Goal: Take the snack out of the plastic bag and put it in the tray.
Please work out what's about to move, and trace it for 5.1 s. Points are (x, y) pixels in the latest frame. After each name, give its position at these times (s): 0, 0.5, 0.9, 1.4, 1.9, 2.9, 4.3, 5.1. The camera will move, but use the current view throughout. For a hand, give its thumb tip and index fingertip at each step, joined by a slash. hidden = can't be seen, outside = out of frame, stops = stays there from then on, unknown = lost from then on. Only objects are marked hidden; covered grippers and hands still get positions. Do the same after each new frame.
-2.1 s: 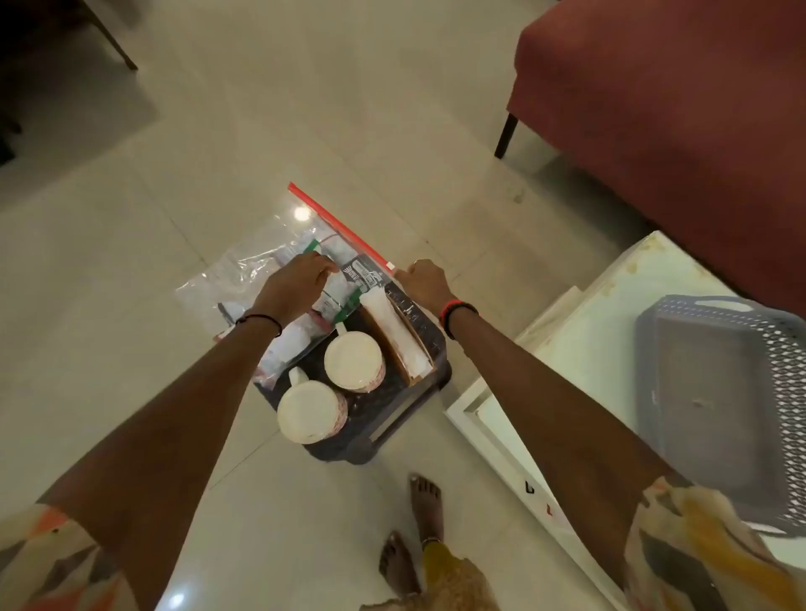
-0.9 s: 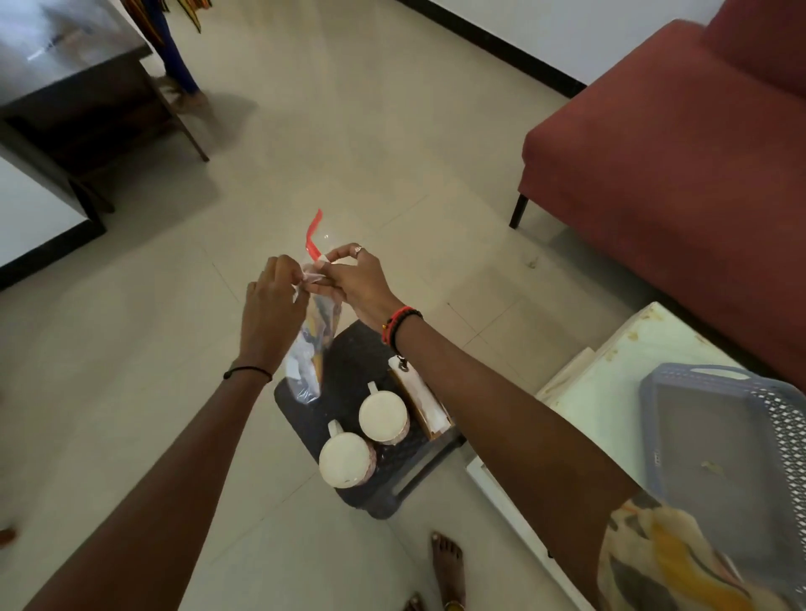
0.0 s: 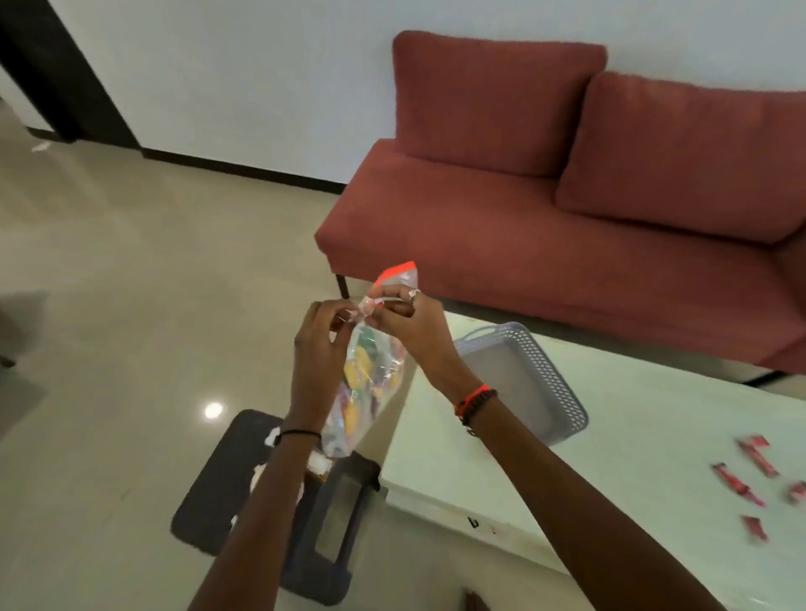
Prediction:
clear plastic bag with red zipper: (369, 365) (601, 410) (701, 442) (708, 423) (669, 396) (656, 397) (669, 458) (657, 460)
red and orange snack packet: hidden (608, 421) (713, 467) (710, 449) (681, 428) (673, 435) (646, 489) hidden
green and yellow snack packet: (364, 357) (587, 397) (697, 437) (699, 416) (659, 395) (659, 399) (668, 453) (648, 441)
left hand: (358, 320)/(359, 313) (585, 357)/(599, 353) (676, 398)/(682, 394) (679, 368)/(674, 364) (632, 324)/(634, 319) (615, 309)/(616, 306) (626, 401)/(633, 413) (613, 422)/(619, 429)
right hand: (374, 312)/(377, 300) (620, 364)/(609, 348) (700, 386)/(690, 377) (700, 378)/(691, 367) (729, 385)/(724, 375) (712, 386)/(703, 383) (697, 423)/(706, 428) (592, 458)/(592, 471)

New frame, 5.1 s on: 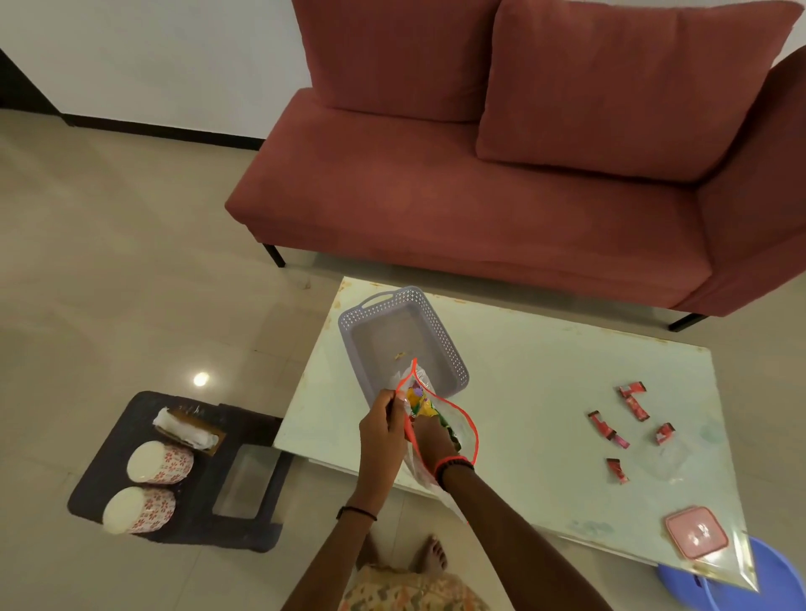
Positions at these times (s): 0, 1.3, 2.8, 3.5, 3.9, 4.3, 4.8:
clear plastic bag with red zipper: (435, 428) (299, 357) (302, 346) (320, 343) (320, 347) (304, 341) (307, 340)
red and orange snack packet: hidden (383, 317) (350, 315) stops
green and yellow snack packet: (431, 411) (311, 372) (316, 364) (316, 359) (329, 376) (315, 358) (383, 291)
salted peanuts packet: hidden (284, 356) (293, 353) hidden hidden hidden (309, 352)
yellow and maroon aloo bhujia packet: hidden (291, 341) (293, 336) (306, 335) (304, 334) stops
left hand: (400, 395)/(406, 401) (264, 336)/(270, 341) (268, 336)/(274, 341) (293, 337)/(297, 342) (295, 341)/(298, 343) (287, 335)/(291, 339) (272, 324)/(277, 330)
right hand: (405, 425)/(402, 438) (387, 311)/(388, 308) (345, 302)/(342, 292) (325, 361)/(329, 363) (322, 363)/(327, 364) (307, 342)/(314, 341) (375, 282)/(374, 272)

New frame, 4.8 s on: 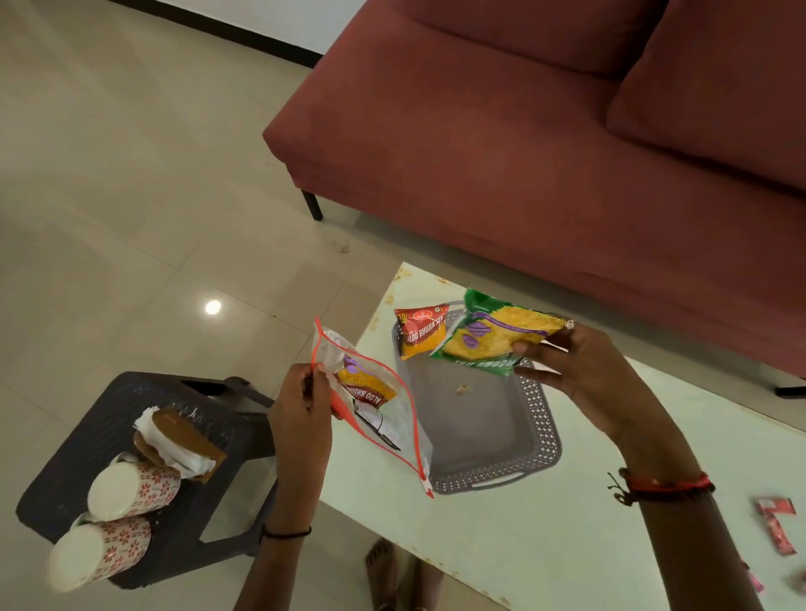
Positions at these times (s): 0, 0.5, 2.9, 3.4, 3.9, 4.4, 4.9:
clear plastic bag with red zipper: (371, 403) (358, 384) (453, 516) (426, 486) (398, 446) (334, 434) (331, 408)
green and yellow snack packet: (494, 334) (487, 336) (470, 321) stops
salted peanuts packet: (371, 426) (363, 405) hidden (405, 437) (451, 374) (460, 273) (430, 352)
yellow and maroon aloo bhujia packet: (365, 383) (360, 366) (430, 472) (408, 453) (390, 436) (322, 421) (329, 389)
left hand: (320, 368)/(326, 376) (303, 349)/(313, 362) (418, 471)/(411, 464) (381, 445)/(380, 444) (327, 407)/(334, 420) (279, 396)/(289, 410) (273, 376)/(284, 385)
right hand: (516, 349)/(510, 322) (496, 337)/(501, 332) unknown

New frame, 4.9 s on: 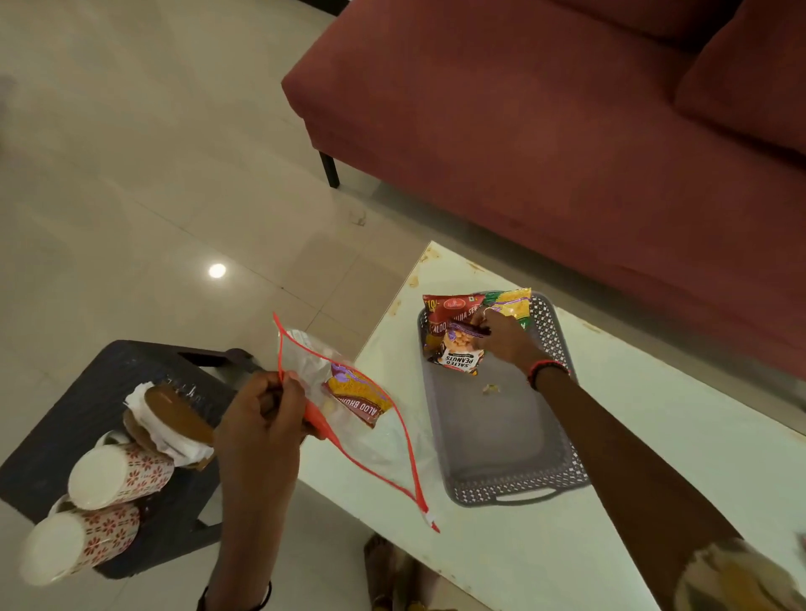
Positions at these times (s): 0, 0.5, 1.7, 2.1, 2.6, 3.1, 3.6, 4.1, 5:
clear plastic bag with red zipper: (359, 418) (366, 409) (361, 449) (410, 488) (394, 549) (382, 539) (394, 497) (414, 428) (430, 418)
yellow and maroon aloo bhujia packet: (358, 394) (361, 388) (356, 409) (376, 412) (382, 432) (391, 466) (542, 346) (517, 337) (510, 335)
left hand: (292, 373)/(303, 385) (301, 370)/(305, 377) (322, 405)/(325, 410) (362, 437)/(360, 439) (351, 471)/(354, 489) (326, 434)/(329, 454) (335, 401)/(341, 419) (352, 365)/(353, 377) (369, 363)/(367, 374)
right hand: (471, 351)/(474, 328) (464, 338)/(461, 314) (372, 451)/(348, 447) (381, 440)/(386, 448) (372, 437)/(380, 449) (399, 467)/(404, 458) (575, 340)/(564, 323) (536, 330)/(518, 324) (523, 311)/(515, 295)

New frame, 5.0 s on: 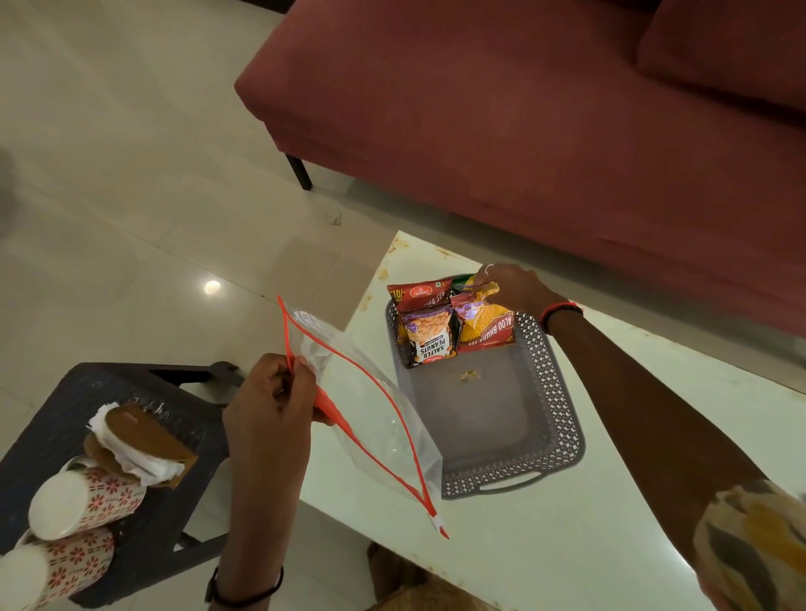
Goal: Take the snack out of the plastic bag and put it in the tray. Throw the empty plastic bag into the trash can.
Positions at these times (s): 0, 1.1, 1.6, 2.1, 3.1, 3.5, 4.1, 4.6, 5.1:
clear plastic bag with red zipper: (368, 409) (520, 606) outside outside outside outside stops
left hand: (303, 357)/(306, 369) (440, 558)/(441, 544) outside outside outside outside outside outside outside
right hand: (491, 292)/(482, 276) outside outside outside outside outside outside outside outside

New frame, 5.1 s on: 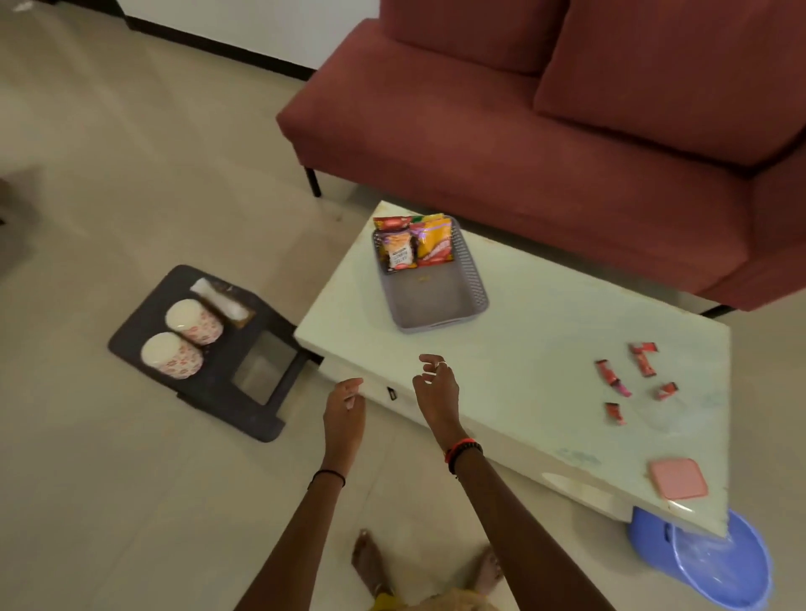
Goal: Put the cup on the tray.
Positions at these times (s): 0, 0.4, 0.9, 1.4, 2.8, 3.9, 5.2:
white mug with red floral pattern: (171, 355) (171, 355) (171, 355) (169, 351) (145, 320) (369, 260) (414, 280)
white mug with red floral pattern: (194, 321) (194, 321) (194, 321) (193, 325) (198, 292) (422, 266) (442, 288)
left hand: (356, 398)/(362, 382) (269, 371)/(274, 359) (199, 340)/(183, 336) (188, 353)/(136, 344) (164, 322)/(119, 309) (386, 266)/(362, 241) (430, 287)/(406, 266)
right hand: (424, 381)/(420, 363) (317, 338)/(322, 327) (243, 306)/(247, 307) (190, 321)/(179, 290) (172, 294)/(175, 256) (403, 267)/(423, 241) (438, 288)/(442, 260)

